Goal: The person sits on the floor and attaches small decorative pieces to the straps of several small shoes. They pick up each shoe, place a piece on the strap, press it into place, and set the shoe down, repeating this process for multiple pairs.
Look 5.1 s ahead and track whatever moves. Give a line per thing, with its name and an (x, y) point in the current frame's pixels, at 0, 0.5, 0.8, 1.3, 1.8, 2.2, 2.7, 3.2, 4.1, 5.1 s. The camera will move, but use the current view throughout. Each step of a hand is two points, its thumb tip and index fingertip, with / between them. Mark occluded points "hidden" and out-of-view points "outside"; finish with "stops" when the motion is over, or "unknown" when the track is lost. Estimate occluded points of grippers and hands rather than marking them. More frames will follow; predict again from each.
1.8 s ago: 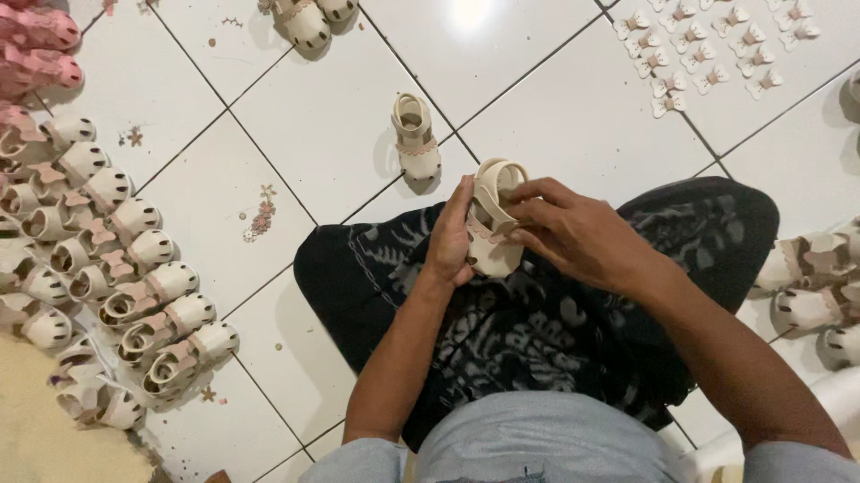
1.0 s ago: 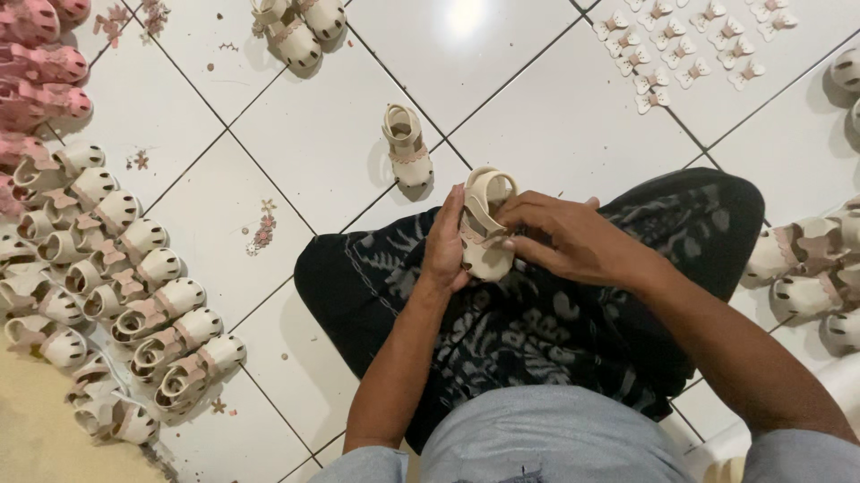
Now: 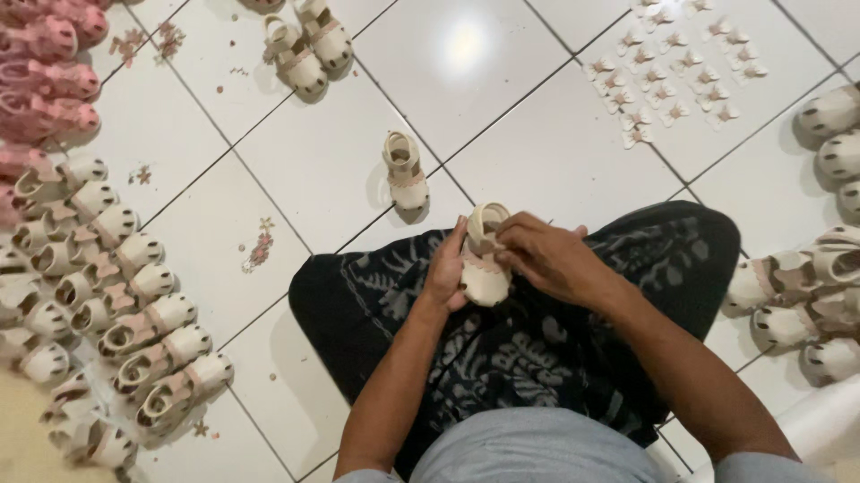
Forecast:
cream toddler sandal: (485, 255) (485, 207) (517, 102) (504, 113) stops
cream toddler sandal: (404, 173) (404, 173) (404, 173) (407, 182) (399, 188) (404, 187) (434, 181) (441, 174) (445, 176) (445, 182)
small butterfly bow: (750, 70) (750, 70) (750, 70) (750, 70) (752, 89) (751, 96) (780, 99) (500, 188) (448, 187) (442, 184)
left hand: (461, 220)/(493, 222) (446, 220)/(466, 212) (421, 219)/(432, 235) (420, 226)/(389, 185) (413, 234)/(382, 195) (418, 230)/(390, 193) (444, 225)/(421, 187) (434, 211)/(427, 183) (443, 192)/(441, 192) (438, 190)/(435, 188)
right hand: (498, 262)/(494, 244) (485, 206)/(476, 193) (545, 128)/(549, 102) (662, 159)/(666, 143) (740, 93)/(741, 118) (747, 97)/(746, 107) (792, 87)/(805, 101) (508, 190)/(511, 174) (464, 186)/(467, 185) (462, 182)/(467, 179)

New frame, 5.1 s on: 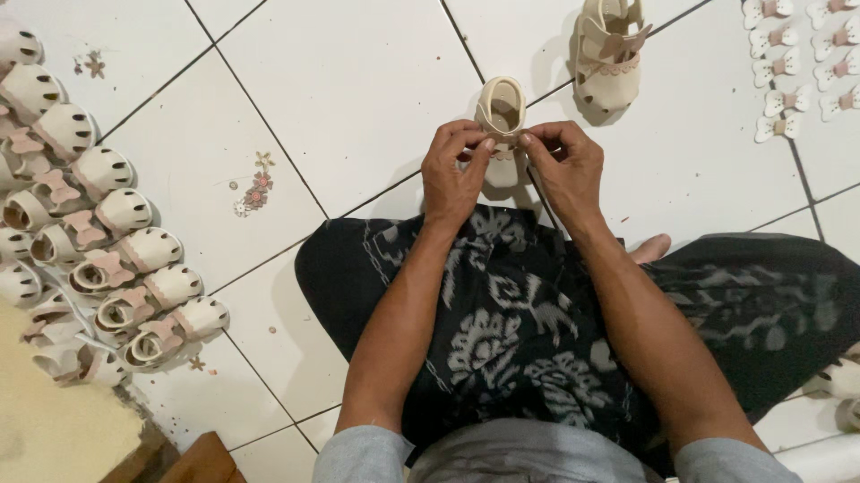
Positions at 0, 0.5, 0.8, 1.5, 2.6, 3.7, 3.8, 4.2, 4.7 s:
cream toddler sandal: (609, 56) (609, 56) (609, 56) (609, 56) (609, 56) (583, 151) (583, 154) (576, 160) (561, 173)
cream toddler sandal: (501, 131) (510, 148) (511, 208) (540, 265) (503, 179) (486, 145) (486, 148) (483, 156) (479, 166)
small butterfly bow: (503, 142) (519, 132) (521, 229) (558, 327) (509, 182) (472, 152) (472, 155) (470, 160) (469, 168)
left hand: (490, 142)/(487, 137) (455, 135)/(480, 134) (457, 166)/(534, 163) (492, 201)/(559, 210) (466, 135)/(523, 142) (460, 176)/(465, 125) (455, 179)/(464, 128) (453, 180)/(463, 131) (438, 191)/(459, 141)
right hand: (524, 137)/(530, 132) (526, 176)/(539, 162) (580, 241)/(594, 196) (584, 315)/(570, 282) (597, 227)/(594, 196) (604, 165)/(596, 123) (604, 165)/(593, 124) (600, 169)/(588, 132) (582, 186)/(566, 152)

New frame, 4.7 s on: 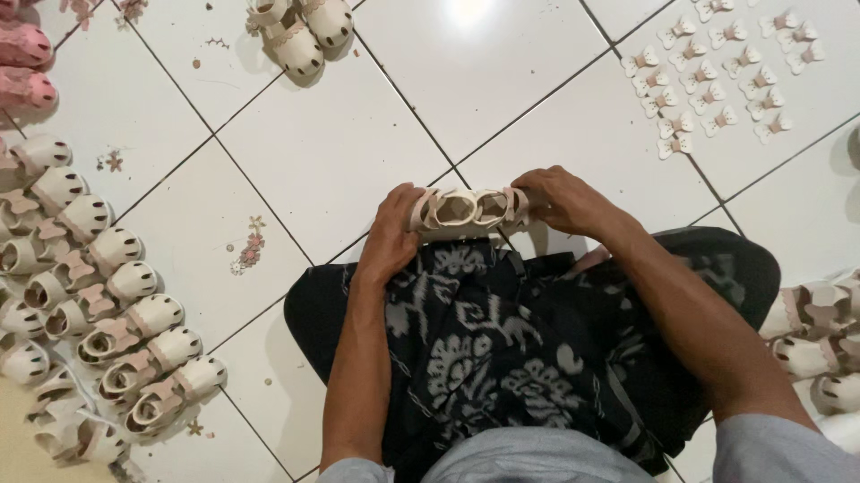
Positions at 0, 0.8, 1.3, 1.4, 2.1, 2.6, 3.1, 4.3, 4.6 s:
cream toddler sandal: (507, 207) (519, 211) outside outside outside hidden hidden hidden hidden
cream toddler sandal: (441, 211) (466, 174) (852, 75) outside outside hidden hidden hidden hidden
cream toddler sandal: (327, 16) (327, 16) (327, 16) (327, 16) (327, 16) (327, 16) (327, 16) (466, 174) (467, 179)
small butterfly bow: (427, 211) (465, 172) hidden hidden hidden hidden hidden hidden hidden
small butterfly bow: (773, 127) (773, 127) (773, 127) (773, 127) (775, 138) (696, 159) (604, 182) (546, 167) (495, 207)
left hand: (409, 237)/(421, 192) (435, 221)/(403, 161) (441, 246)/(405, 175) (440, 248)/(404, 177) (458, 248)/(419, 174) (475, 237)/(440, 160) (441, 139)/(416, 111) (469, 216)/(456, 172) (468, 210)/(476, 196)
right hand: (531, 217)/(512, 191) (499, 210)/(492, 180) (858, 59)/outside outside (747, 135)/(762, 133) (754, 116)/(758, 119) (615, 161)/(615, 159) (548, 166)/(554, 143) (520, 197)/(523, 174)

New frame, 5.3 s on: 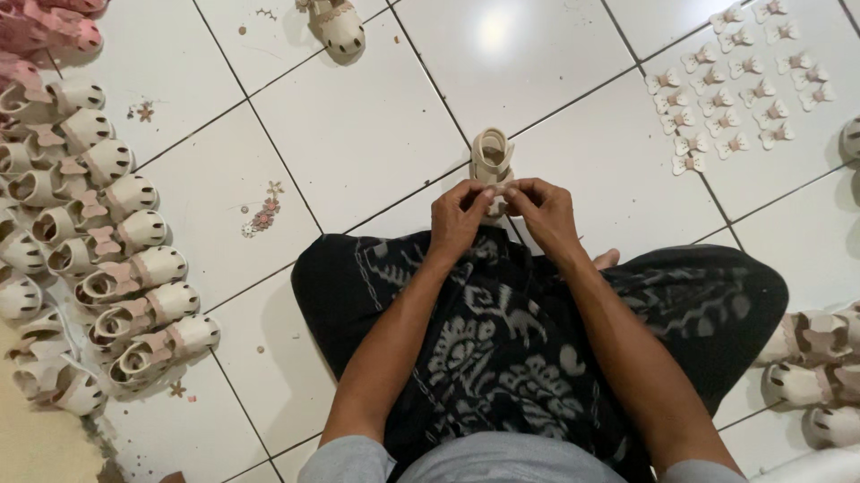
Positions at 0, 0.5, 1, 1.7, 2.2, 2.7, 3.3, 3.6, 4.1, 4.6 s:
cream toddler sandal: (492, 169) (492, 169) (491, 172) (491, 181) (489, 198) (514, 256) (523, 278) (524, 281) (523, 270) (510, 254)
small butterfly bow: (496, 192) (494, 180) (492, 181) (495, 184) (495, 184) (527, 260) (530, 284) (533, 284) (527, 271) (515, 240)
left hand: (491, 192)/(490, 191) (483, 182)/(479, 177) (482, 183)/(479, 180) (464, 184)/(465, 184) (452, 182)/(499, 180) (471, 216)/(522, 219) (486, 240)/(528, 248) (492, 240)/(537, 255) (490, 238)/(523, 240) (476, 229)/(516, 227)
right hand: (509, 189)/(506, 189) (510, 182)/(514, 181) (510, 182)/(513, 181) (502, 204)/(522, 192) (504, 226)/(514, 206) (526, 286)/(520, 241) (537, 300)/(532, 281) (543, 296)/(538, 283) (539, 277)/(537, 259) (547, 276)/(552, 239)

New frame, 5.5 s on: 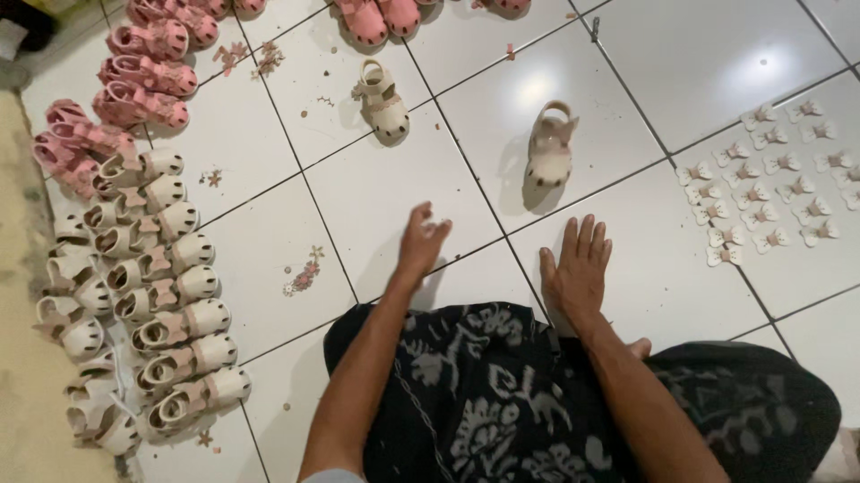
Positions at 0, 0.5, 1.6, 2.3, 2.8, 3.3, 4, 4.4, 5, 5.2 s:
cream toddler sandal: (383, 102) (383, 102) (538, 262) (529, 259) (531, 253) stops
small butterfly bow: (821, 231) (821, 231) (821, 231) (823, 246) (714, 283) (535, 308) (536, 291) (535, 294) (534, 257) (533, 256)
left hand: (450, 221)/(428, 201) (396, 160)/(363, 114) (520, 304)/(508, 260) (521, 304)/(509, 258) (523, 298)/(514, 249) (528, 302)/(529, 297) (520, 280)/(529, 284) (526, 289)/(528, 290) (525, 257)/(521, 252) (524, 257)/(519, 251)
right hand: (545, 252)/(577, 220) (536, 262)/(569, 231) (790, 292)/(803, 286) (747, 269)/(759, 269) (700, 300)/(707, 294) (539, 308)/(539, 305) (557, 291)/(547, 287) (550, 293)/(547, 292) (549, 257)/(553, 254) (548, 258)/(551, 256)

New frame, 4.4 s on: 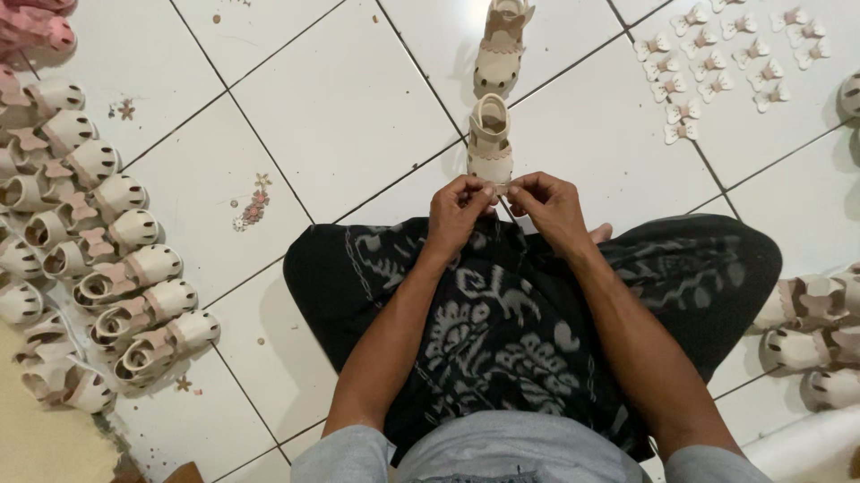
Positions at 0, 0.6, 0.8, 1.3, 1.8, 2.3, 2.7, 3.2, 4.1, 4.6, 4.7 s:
cream toddler sandal: (490, 141) (490, 141) (492, 145) (492, 146) (491, 150) (490, 167) (494, 219) (504, 243) (497, 230) (509, 258) (509, 273)
small butterfly bow: (499, 190) (494, 152) (493, 152) (495, 153) (494, 154) (495, 157) (508, 222) (509, 249) hidden hidden hidden
left hand: (489, 187)/(491, 188) (484, 152)/(480, 148) (484, 153)/(479, 148) (484, 153)/(480, 149) (463, 156)/(462, 155) (453, 161)/(476, 162) (457, 182)/(501, 182) (474, 200)/(515, 209) (459, 203)/(484, 187) (473, 235)/(490, 203) (473, 241)/(499, 216)
right hand: (513, 187)/(510, 188) (509, 150)/(514, 148) (509, 152)/(512, 150) (510, 152)/(513, 151) (510, 164)/(519, 155) (500, 190)/(508, 182) (524, 247)/(514, 203) (532, 266)/(522, 250) (525, 261)/(549, 216) (536, 296)/(568, 250) (537, 323)/(556, 274)

